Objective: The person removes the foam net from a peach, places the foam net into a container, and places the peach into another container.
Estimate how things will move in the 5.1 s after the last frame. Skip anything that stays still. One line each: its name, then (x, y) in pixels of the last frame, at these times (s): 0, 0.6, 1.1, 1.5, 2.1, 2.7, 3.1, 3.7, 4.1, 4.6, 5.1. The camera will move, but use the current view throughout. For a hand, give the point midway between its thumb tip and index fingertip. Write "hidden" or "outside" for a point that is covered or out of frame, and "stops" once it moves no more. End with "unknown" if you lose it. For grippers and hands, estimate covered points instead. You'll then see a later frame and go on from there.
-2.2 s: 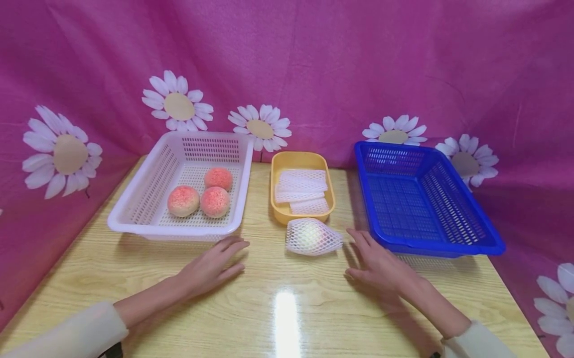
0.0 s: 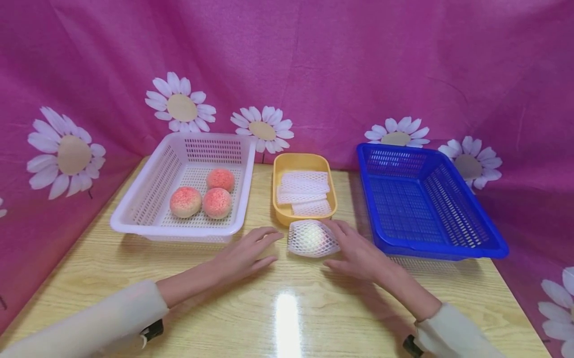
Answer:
pale yellow-pink peach: (310, 239) (310, 239) (309, 240) (308, 240) (311, 239) (314, 229) (317, 216) (321, 207) (317, 209) (314, 212) (308, 217)
white foam net sleeve: (313, 239) (313, 239) (309, 239) (308, 239) (309, 239) (312, 229) (315, 217) (317, 208) (315, 209) (313, 214) (309, 219)
left hand: (284, 244) (292, 243) (296, 243) (296, 244) (294, 237) (298, 222) (300, 211) (302, 206) (308, 206) (305, 212) (304, 215)
right hand: (324, 238) (315, 237) (310, 238) (312, 240) (315, 239) (319, 228) (324, 217) (326, 207) (323, 208) (319, 212) (314, 215)

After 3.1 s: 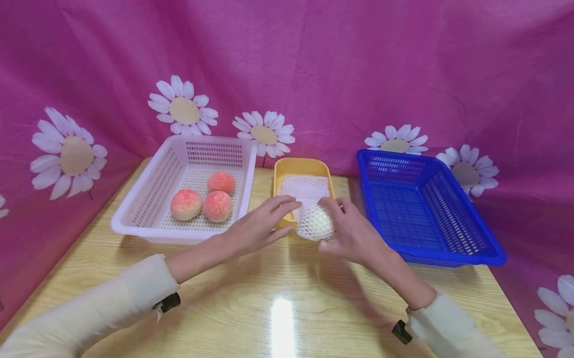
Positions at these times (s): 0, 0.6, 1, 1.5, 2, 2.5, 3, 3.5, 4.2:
pale yellow-pink peach: (317, 221) (321, 212) (318, 213) (314, 217) (308, 222) (297, 218) (284, 210) (273, 208) (261, 205)
white foam net sleeve: (316, 222) (317, 213) (316, 213) (313, 219) (310, 224) (308, 219) (311, 207) (302, 195) (297, 194)
left hand: (301, 215) (303, 210) (309, 211) (306, 216) (304, 220) (299, 219) (289, 213) (277, 212) (265, 209)
right hand: (324, 222) (326, 212) (323, 213) (320, 217) (314, 220) (313, 216) (320, 201) (318, 186) (313, 189)

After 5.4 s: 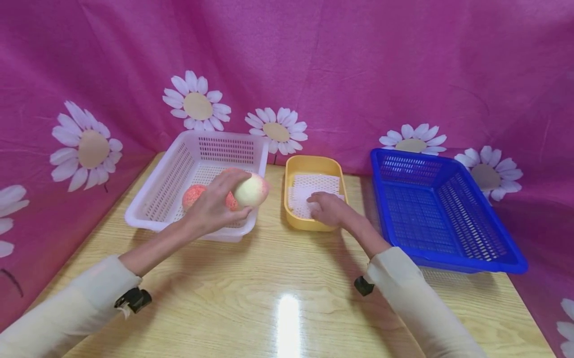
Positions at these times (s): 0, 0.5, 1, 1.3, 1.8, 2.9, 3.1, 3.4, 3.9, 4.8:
pale yellow-pink peach: (251, 190) (241, 183) (230, 177) (225, 175) (220, 172) (216, 172) (213, 172) (211, 172) (207, 169) (207, 166)
left hand: (256, 193) (246, 186) (236, 179) (233, 177) (228, 175) (225, 174) (223, 174) (220, 173) (216, 171) (215, 168)
right hand: (313, 205) (314, 206) (313, 199) (310, 196) (289, 197) (250, 214) (248, 215) (247, 218) (244, 220) (243, 221)

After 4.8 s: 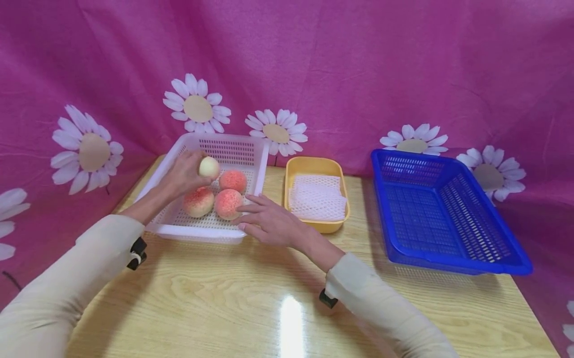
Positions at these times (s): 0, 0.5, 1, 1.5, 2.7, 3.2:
pale yellow-pink peach: (207, 168) (206, 172) (208, 175) (207, 178) (206, 180) hidden

